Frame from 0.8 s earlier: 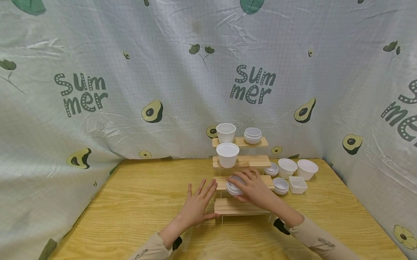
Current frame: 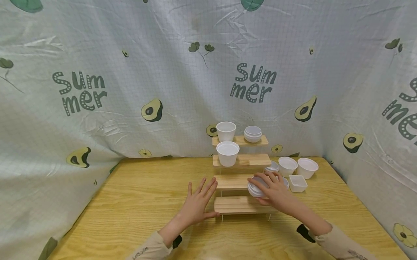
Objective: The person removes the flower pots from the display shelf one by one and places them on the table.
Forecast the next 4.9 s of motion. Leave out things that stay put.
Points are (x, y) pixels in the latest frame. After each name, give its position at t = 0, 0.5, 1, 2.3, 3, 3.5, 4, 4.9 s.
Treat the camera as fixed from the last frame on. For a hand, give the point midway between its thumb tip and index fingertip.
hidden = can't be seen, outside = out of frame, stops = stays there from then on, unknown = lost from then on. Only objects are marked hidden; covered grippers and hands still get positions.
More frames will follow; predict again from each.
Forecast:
small white ribbed round pot: (257, 187) (273, 187) (286, 189) (314, 186) stops
right hand: (249, 190) (264, 188) (276, 190) (303, 186) (307, 182) (308, 184) stops

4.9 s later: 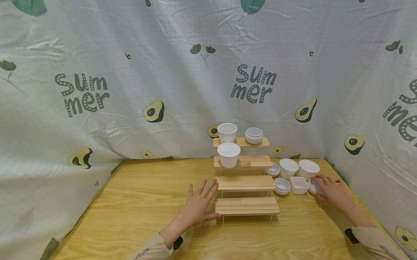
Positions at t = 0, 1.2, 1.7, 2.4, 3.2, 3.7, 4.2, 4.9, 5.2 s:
right hand: (311, 186) (295, 172) (276, 170) (256, 166) (233, 160) (222, 154) (218, 152) (215, 154) (215, 154)

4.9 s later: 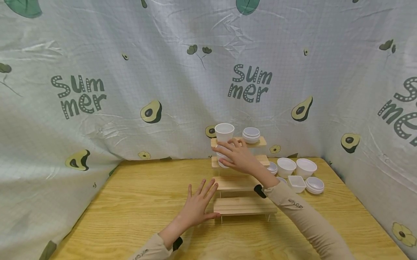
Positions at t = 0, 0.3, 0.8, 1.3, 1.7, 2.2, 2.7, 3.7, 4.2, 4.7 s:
white tapered round pot: (226, 156) (226, 156) (227, 157) (231, 159) (234, 162) (241, 167) (253, 174) (274, 184) (283, 189) (288, 195)
right hand: (213, 154) (213, 155) (215, 156) (219, 159) (222, 162) (229, 168) (240, 174) (261, 184) (271, 188) (276, 195)

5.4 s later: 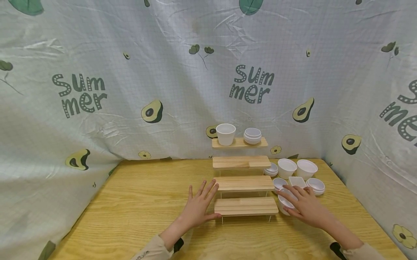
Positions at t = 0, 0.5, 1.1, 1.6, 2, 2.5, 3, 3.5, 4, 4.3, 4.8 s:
right hand: (277, 200) (277, 200) (277, 201) (277, 202) (279, 200) (277, 190) (274, 180) (267, 165) (258, 146) (255, 141) (249, 136)

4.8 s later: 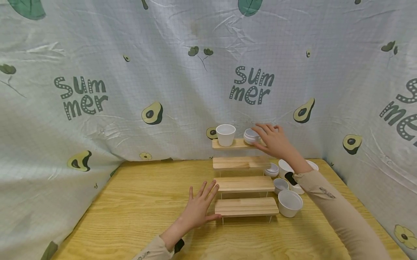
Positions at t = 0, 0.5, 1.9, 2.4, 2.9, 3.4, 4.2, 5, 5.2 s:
small white ribbed round pot: (252, 136) (252, 136) (253, 139) (253, 143) (255, 150) (262, 159) (280, 177) (304, 194) (309, 198)
right hand: (249, 136) (246, 135) (245, 139) (245, 143) (248, 151) (252, 159) (271, 176) (295, 195) (300, 198)

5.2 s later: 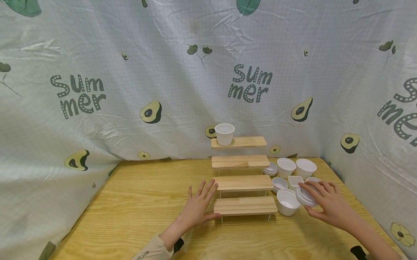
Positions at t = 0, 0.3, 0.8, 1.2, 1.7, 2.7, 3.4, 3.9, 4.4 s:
small white ribbed round pot: (308, 195) (313, 198) (317, 202) (316, 202) (312, 202) (309, 202) stops
right hand: (298, 195) (304, 198) (306, 201) (305, 202) (304, 202) (300, 201) (299, 202) (302, 202) (304, 200)

